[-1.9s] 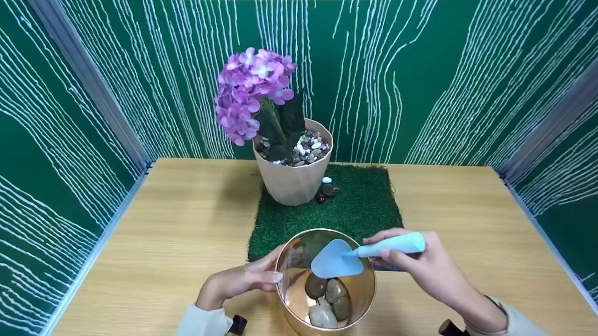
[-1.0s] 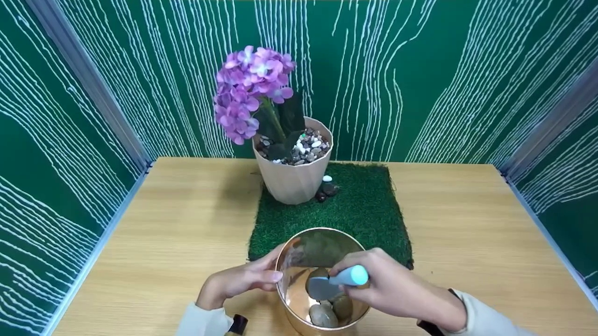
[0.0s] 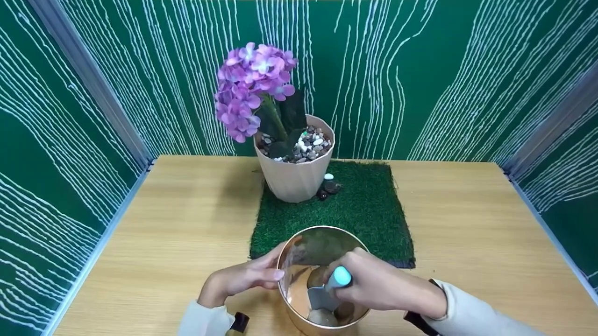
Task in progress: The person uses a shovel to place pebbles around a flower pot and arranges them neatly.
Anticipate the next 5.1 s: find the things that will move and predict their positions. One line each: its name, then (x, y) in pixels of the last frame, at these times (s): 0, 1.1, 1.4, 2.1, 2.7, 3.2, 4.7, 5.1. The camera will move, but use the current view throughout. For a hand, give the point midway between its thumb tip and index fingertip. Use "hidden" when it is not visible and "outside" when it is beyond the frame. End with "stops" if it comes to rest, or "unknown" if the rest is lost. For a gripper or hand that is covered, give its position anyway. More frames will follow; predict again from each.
light blue garden shovel: (330, 289) (331, 293) (331, 293) (329, 295) (329, 290) (331, 286) (343, 278) (345, 277)
right hand: (342, 290) (338, 293) (338, 291) (337, 292) (340, 282) (342, 278) (364, 252) (368, 248)

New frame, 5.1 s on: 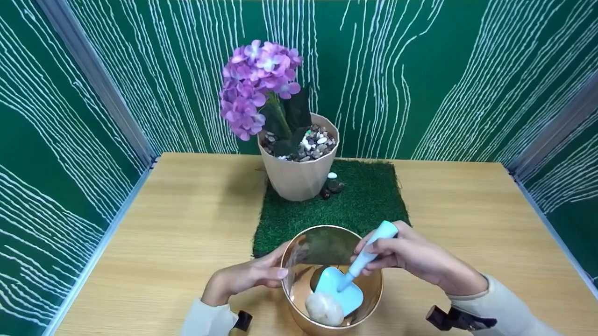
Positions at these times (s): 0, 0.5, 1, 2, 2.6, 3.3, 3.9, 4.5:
light blue garden shovel: (349, 276) (357, 263) (374, 235) (385, 194) (362, 201) (351, 205) stops
large white oval pebble: (324, 308) (327, 292) (342, 255) (352, 199) (333, 205) (324, 206) stops
right hand: (373, 248) (383, 237) (405, 207) (417, 175) (390, 188) (378, 191) stops

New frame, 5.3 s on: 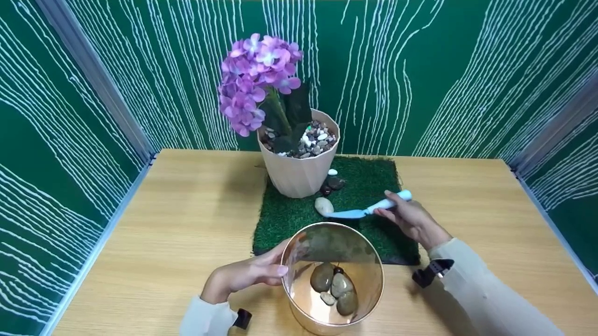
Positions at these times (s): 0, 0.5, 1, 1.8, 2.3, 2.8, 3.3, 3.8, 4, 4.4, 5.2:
light blue garden shovel: (366, 211) (387, 203) (392, 204) (362, 241) (346, 261) (340, 273) (337, 280) (336, 285) (336, 284) (336, 300) (337, 293)
right hand: (396, 194) (422, 187) (434, 184) (394, 221) (362, 253) (351, 273) (347, 287) (349, 296) (349, 293) (345, 304) (346, 288)

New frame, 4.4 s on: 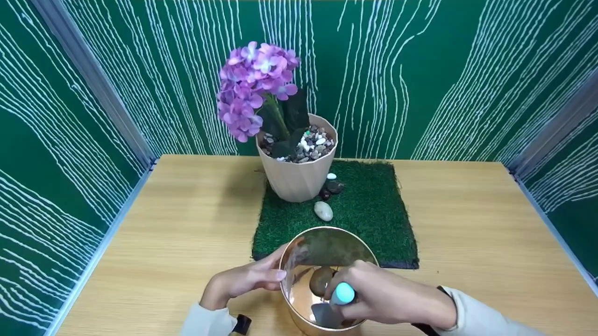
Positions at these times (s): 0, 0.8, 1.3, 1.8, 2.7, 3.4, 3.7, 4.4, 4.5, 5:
light blue garden shovel: (335, 304) (336, 297) (333, 297) (343, 284) (350, 280) (365, 259) (377, 238) (390, 203) (388, 200) (375, 196)
small cream pebble: hidden hidden hidden (315, 322) (314, 317) (325, 290) (334, 264) (347, 213) (346, 209) (340, 199)
right hand: (343, 308) (344, 292) (342, 291) (363, 263) (374, 253) (395, 230) (410, 213) (424, 184) (423, 182) (407, 184)

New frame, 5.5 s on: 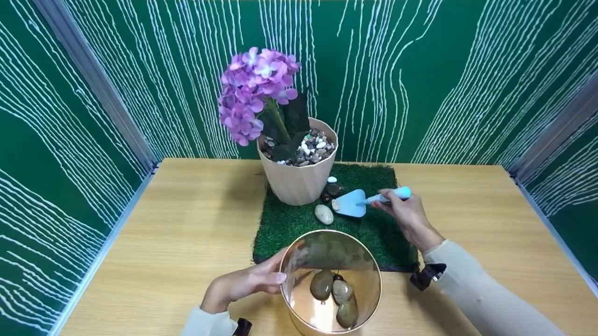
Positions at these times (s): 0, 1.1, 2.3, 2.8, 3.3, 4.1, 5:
light blue garden shovel: (367, 201) (379, 197) (340, 258) (334, 265) (330, 276) (331, 287) (333, 298)
round dark brown pebble: (321, 286) (321, 286) (321, 286) (321, 286) (316, 297) (320, 321) (324, 329)
right hand: (395, 190) (418, 180) (355, 259) (342, 274) (342, 280) (339, 284) (341, 297)

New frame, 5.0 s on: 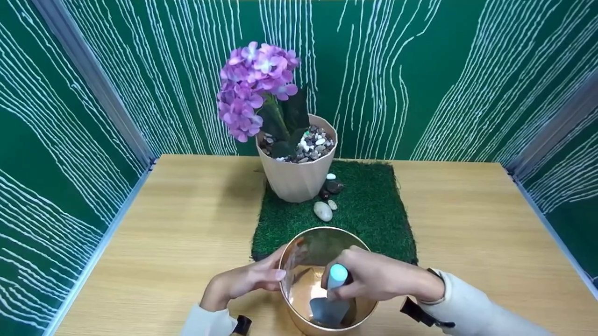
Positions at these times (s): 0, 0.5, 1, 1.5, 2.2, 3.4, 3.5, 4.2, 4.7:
light blue garden shovel: (333, 295) (331, 294) (331, 294) (331, 290) (341, 282) (349, 278) stops
round dark brown pebble: (324, 326) hidden hidden hidden (321, 321) (325, 313) stops
right hand: (341, 294) (341, 289) (342, 287) (341, 276) (357, 259) (372, 252) stops

